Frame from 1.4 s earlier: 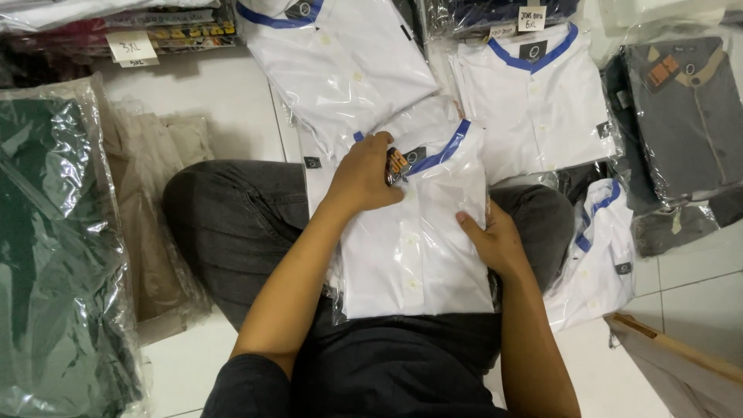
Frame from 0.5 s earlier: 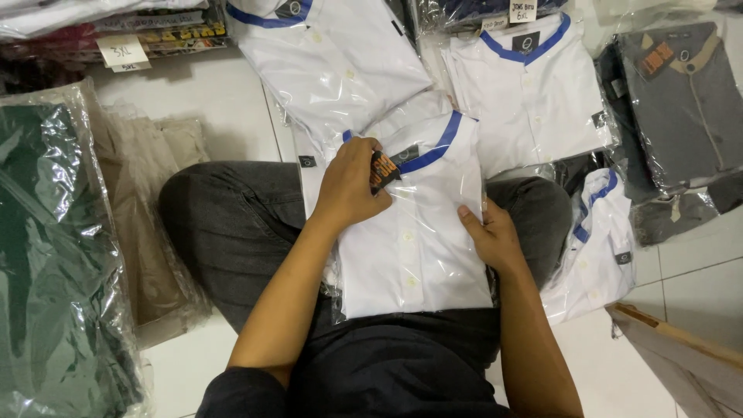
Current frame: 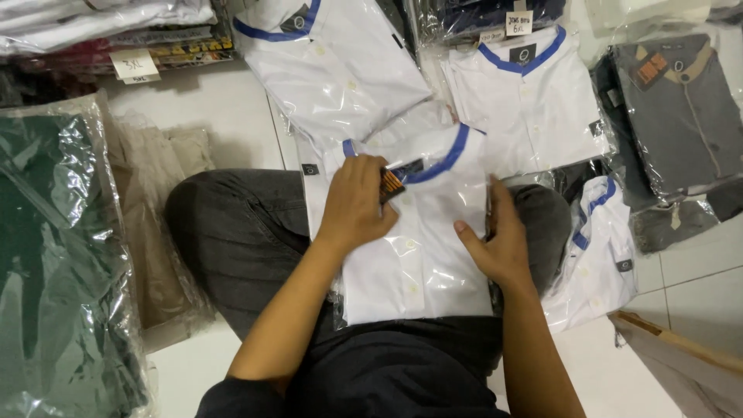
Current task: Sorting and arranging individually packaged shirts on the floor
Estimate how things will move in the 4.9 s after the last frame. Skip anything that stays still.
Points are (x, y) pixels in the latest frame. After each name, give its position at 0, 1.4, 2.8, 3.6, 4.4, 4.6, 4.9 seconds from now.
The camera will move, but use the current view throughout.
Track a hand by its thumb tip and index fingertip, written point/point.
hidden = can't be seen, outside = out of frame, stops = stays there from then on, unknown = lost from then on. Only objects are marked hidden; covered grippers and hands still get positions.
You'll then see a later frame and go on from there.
bagged white shirt with blue collar and orange tag: (414, 230) (409, 240) (426, 233) (631, 252) (645, 287) outside outside
bagged white shirt with blue collar: (594, 255) (594, 255) (594, 255) hidden (604, 238) (656, 241) hidden
left hand: (383, 205)/(385, 163) (393, 214)/(403, 196) (364, 199)/(345, 176) (467, 188)/(489, 154) (399, 184)/(418, 173) (392, 184)/(410, 173) (394, 183)/(410, 174)
right hand: (456, 222)/(490, 180) (452, 195)/(453, 204) (471, 220)/(516, 183) (606, 300)/(593, 288) (674, 325)/(661, 317) outside outside

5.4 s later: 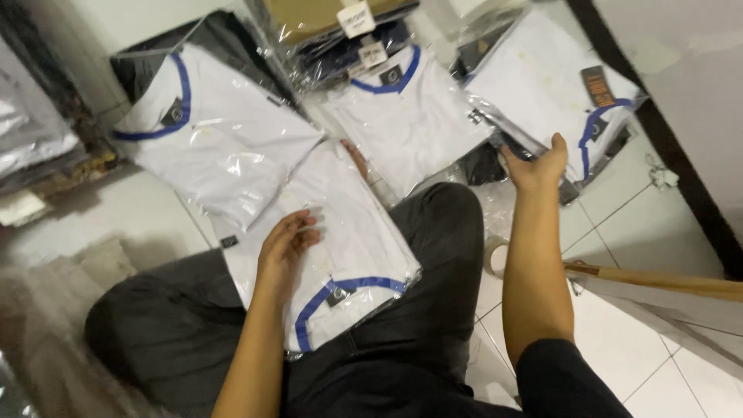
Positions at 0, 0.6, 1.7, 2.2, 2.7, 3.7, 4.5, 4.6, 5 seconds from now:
bagged white shirt with blue collar and blue hem tab: (325, 246) (314, 243) (339, 224) (327, 225) (324, 220) (339, 230) (374, 243) (380, 263) (422, 251)
left hand: (293, 224)/(306, 213) (229, 242)/(220, 238) (336, 287)/(332, 278) (321, 278)/(321, 261) (316, 252)/(315, 235) (293, 269)/(251, 248) (283, 252)/(307, 233) (292, 264)/(313, 243) (350, 238)/(361, 234)
right hand: (570, 126)/(547, 144) (359, 226)/(367, 205) (363, 287)/(356, 264) (359, 289)/(346, 254) (354, 255)/(345, 238) (414, 300)/(381, 255) (438, 239)/(461, 223) (445, 247)/(459, 227) (485, 260)/(506, 259)

